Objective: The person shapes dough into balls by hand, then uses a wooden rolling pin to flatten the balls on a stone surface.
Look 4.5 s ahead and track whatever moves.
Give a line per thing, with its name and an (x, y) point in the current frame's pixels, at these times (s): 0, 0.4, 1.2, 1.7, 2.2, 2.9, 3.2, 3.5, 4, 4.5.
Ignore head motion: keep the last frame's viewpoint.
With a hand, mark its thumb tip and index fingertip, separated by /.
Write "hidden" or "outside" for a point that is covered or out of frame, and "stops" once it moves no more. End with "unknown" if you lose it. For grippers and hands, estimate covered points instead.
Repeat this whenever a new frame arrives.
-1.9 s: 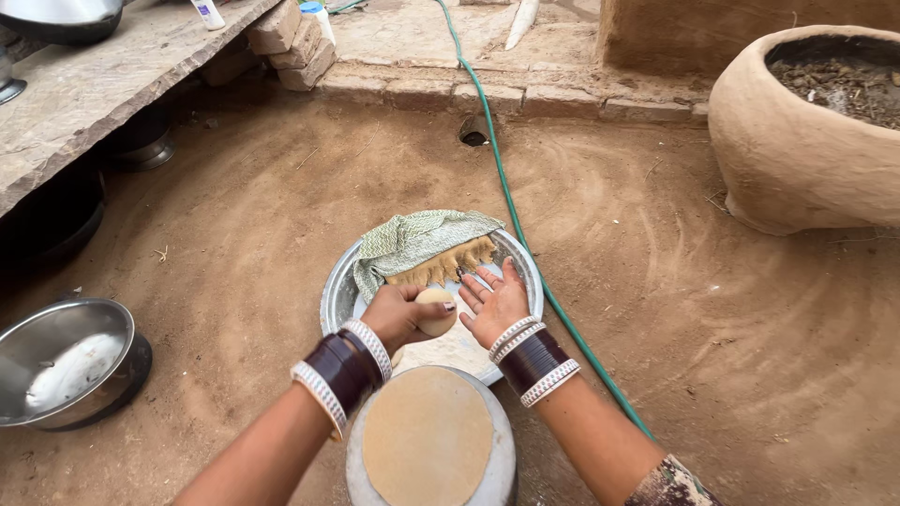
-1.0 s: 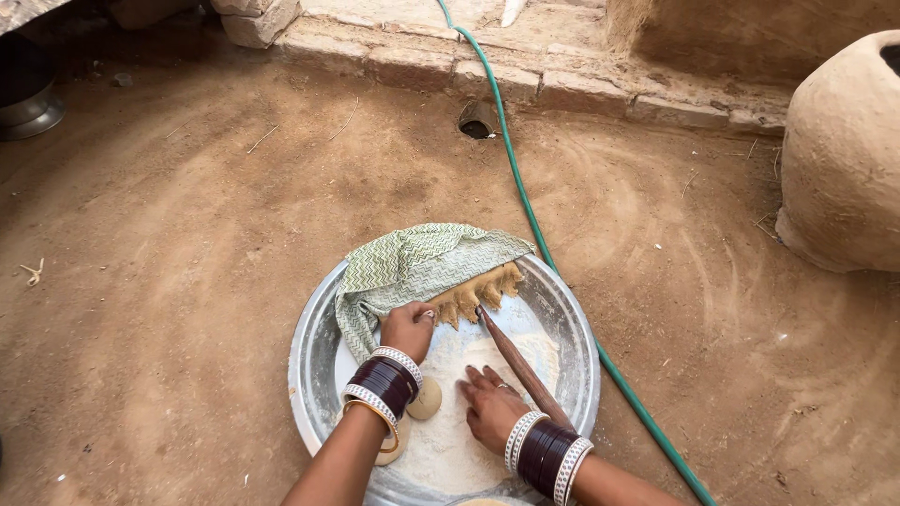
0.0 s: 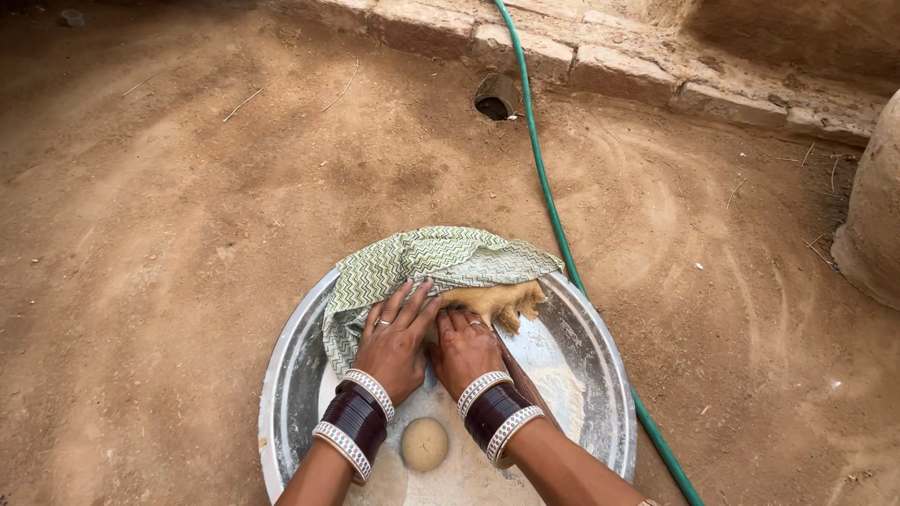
larger dough ball: hidden (434, 335) (501, 432) (584, 395) outside outside outside outside outside outside
left hand: (417, 346)/(439, 295) (409, 347)/(440, 299) (420, 347)/(410, 298) (557, 408)/(499, 371) outside outside outside outside unknown
right hand: (436, 348)/(445, 312) (423, 351)/(443, 312) (520, 402)/(493, 407) (634, 393)/(586, 370) (827, 478)/(675, 393) outside/(749, 431) outside/(632, 481) (755, 494)/(576, 492) (661, 422)/(584, 431) (725, 496)/(603, 488)

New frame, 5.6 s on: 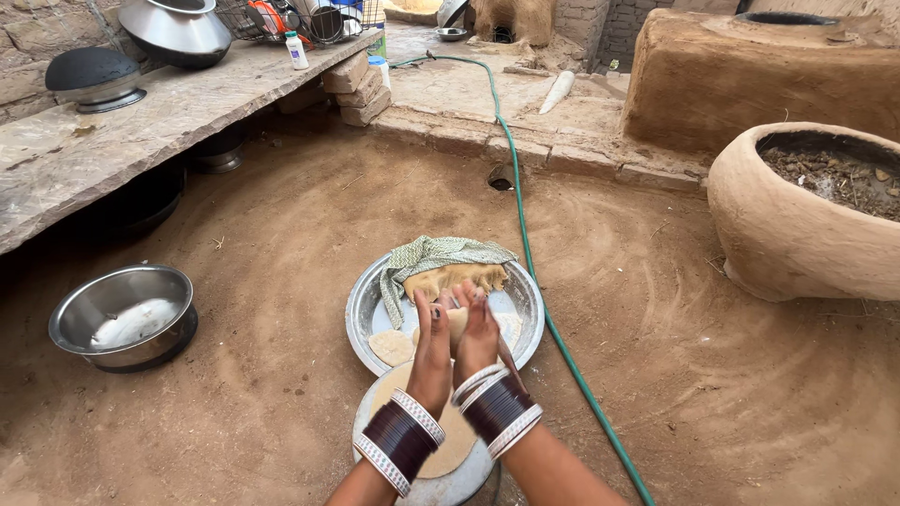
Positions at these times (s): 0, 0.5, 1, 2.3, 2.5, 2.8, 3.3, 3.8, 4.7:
larger dough ball: (456, 327) (478, 318) (488, 320) (474, 317) (468, 317) (484, 313) (465, 320) (483, 311) (447, 334)
left hand: (438, 305)/(414, 290) (437, 310)/(434, 301) (438, 319)/(435, 299) (437, 314)/(430, 303) (439, 309)/(461, 309) (435, 313)/(458, 302) (438, 305)/(465, 298) (446, 317)/(476, 300) (425, 286)/(397, 260)
right hand: (481, 289)/(462, 282) (519, 268)/(499, 286) (526, 305)/(491, 302) (518, 260)/(482, 288) (505, 275)/(470, 291) (524, 302)/(494, 297) (498, 278)/(474, 270) (518, 257)/(494, 277) (469, 301)/(454, 315)

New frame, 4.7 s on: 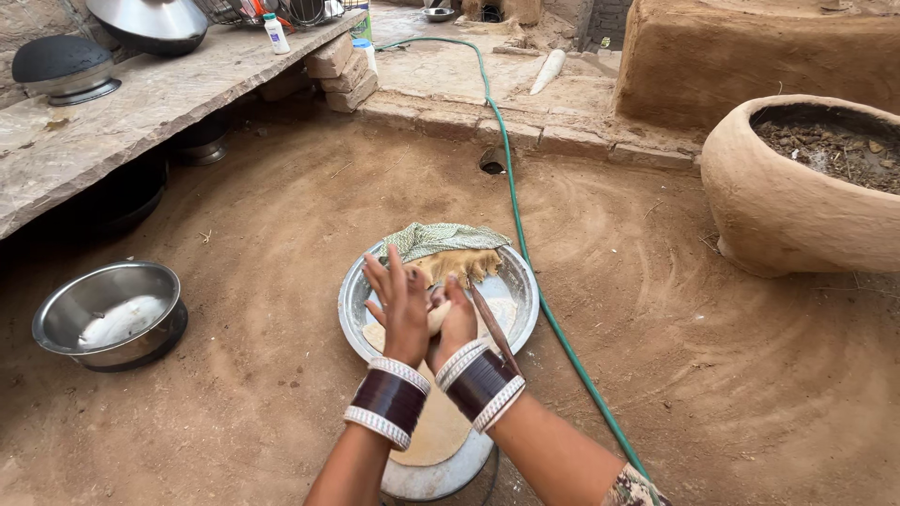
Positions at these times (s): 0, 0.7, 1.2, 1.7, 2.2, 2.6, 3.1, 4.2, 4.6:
larger dough ball: (437, 318) (445, 322) (438, 324) (428, 325) (423, 319) (453, 321) (447, 334) (437, 344) (461, 334)
left hand: (412, 270)/(384, 243) (440, 262)/(414, 237) (429, 253)/(401, 225) (413, 255)/(380, 231) (400, 251)/(352, 236) (450, 281)/(399, 254) (425, 293)/(395, 277) (410, 276)/(400, 266) (438, 286)/(428, 268)
right hand: (460, 283)/(445, 298) (449, 291)/(422, 287) (443, 297)/(417, 293) (441, 298)/(415, 298) (444, 282)/(409, 283) (461, 273)/(423, 269) (446, 286)/(417, 284) (464, 275)/(404, 289) (503, 253)/(445, 257)

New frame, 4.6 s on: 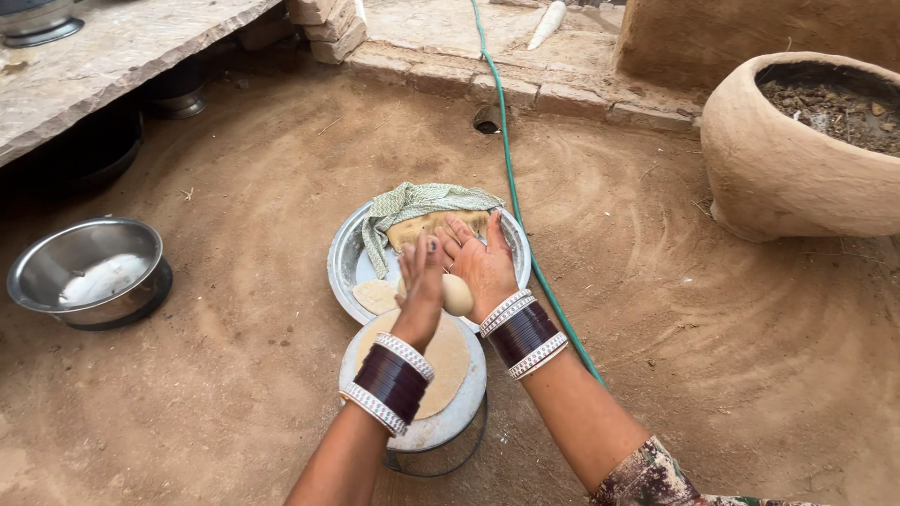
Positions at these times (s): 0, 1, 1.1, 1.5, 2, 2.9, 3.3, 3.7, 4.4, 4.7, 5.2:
larger dough ball: (454, 294) (438, 300) (441, 300) (455, 295) (449, 300) (438, 305) (415, 300) (409, 303) (454, 306) (423, 309) (422, 304)
left hand: (433, 245)/(421, 228) (406, 238)/(413, 230) (415, 255)/(410, 246) (419, 248)/(416, 241) (413, 248)/(424, 239) (418, 246)/(402, 237) (395, 241)/(373, 233) (385, 249)/(376, 239) (436, 263)/(436, 253) (413, 251)/(403, 246) (405, 256)/(393, 250)
right hand: (499, 212)/(438, 217) (473, 229)/(420, 236) (493, 219)/(439, 225) (491, 227)/(428, 232) (485, 234)/(423, 252) (463, 242)/(402, 244) (450, 240)/(380, 260) (442, 243)/(372, 261) (472, 235)/(424, 266) (443, 255)/(383, 274) (441, 253)/(382, 272)

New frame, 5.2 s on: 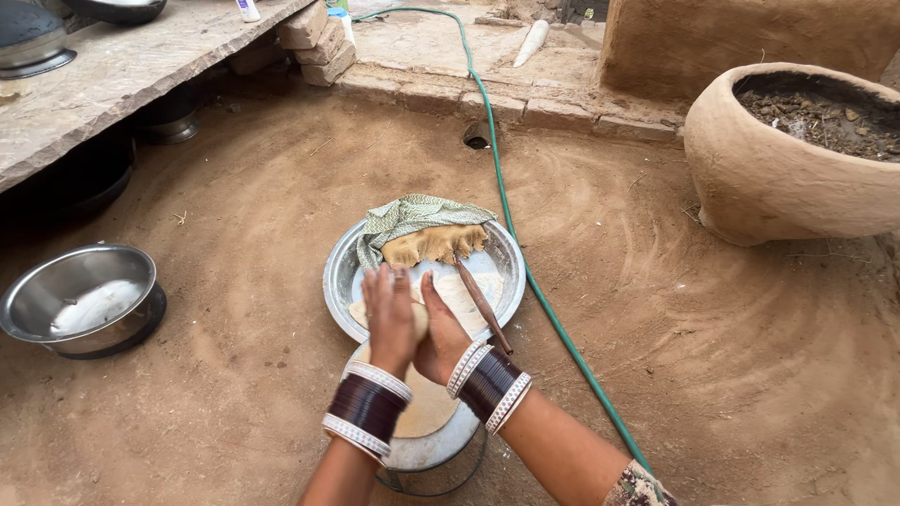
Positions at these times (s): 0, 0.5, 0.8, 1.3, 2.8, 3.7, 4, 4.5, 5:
larger dough ball: (418, 320) (421, 320) (425, 317) (428, 316) (437, 306) (411, 307) (439, 308) (434, 308) (438, 295)
left hand: (400, 273)/(388, 267) (399, 266)/(389, 258) (411, 272)/(395, 267) (414, 278)/(394, 273) (418, 261)/(395, 254) (401, 271)/(390, 274) (428, 284)/(410, 274) (427, 283)/(398, 269) (429, 274)/(402, 262)
right hand: (435, 269)/(378, 290) (442, 273)/(390, 299) (462, 257)/(396, 280) (465, 254)/(405, 278) (448, 267)/(390, 286) (458, 261)/(394, 286) (465, 256)/(406, 273) (458, 258)/(398, 275) (479, 242)/(413, 260)

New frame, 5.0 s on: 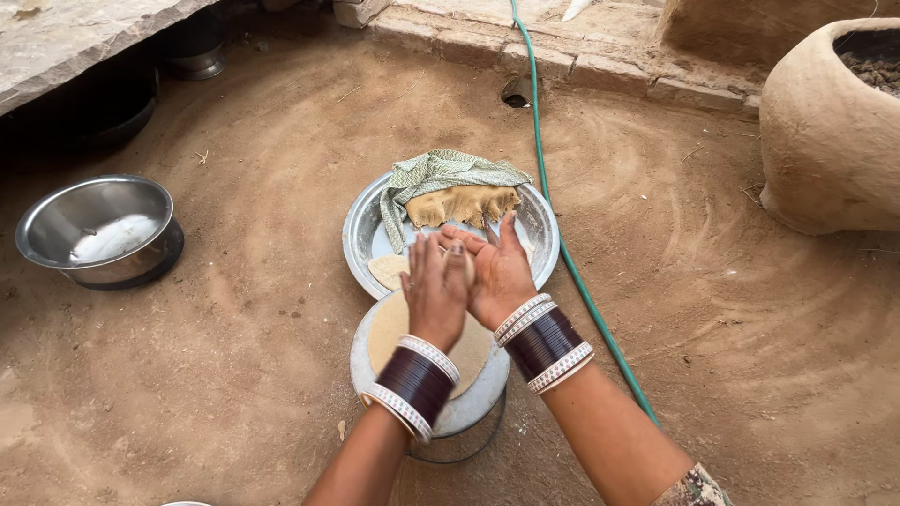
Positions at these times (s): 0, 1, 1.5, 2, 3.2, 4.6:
larger dough ball: (465, 270) (460, 273) (472, 293) (472, 285) (456, 291) (477, 308)
left hand: (459, 246)/(428, 230) (478, 277)/(475, 262) (473, 267)/(465, 252) (486, 258)/(487, 245) (499, 282)/(462, 243) (515, 317)/(493, 282)
right hand: (517, 214)/(441, 229) (522, 238)/(465, 243) (491, 235)/(435, 248) (490, 234)/(428, 236) (474, 257)/(428, 249) (533, 257)/(463, 247)

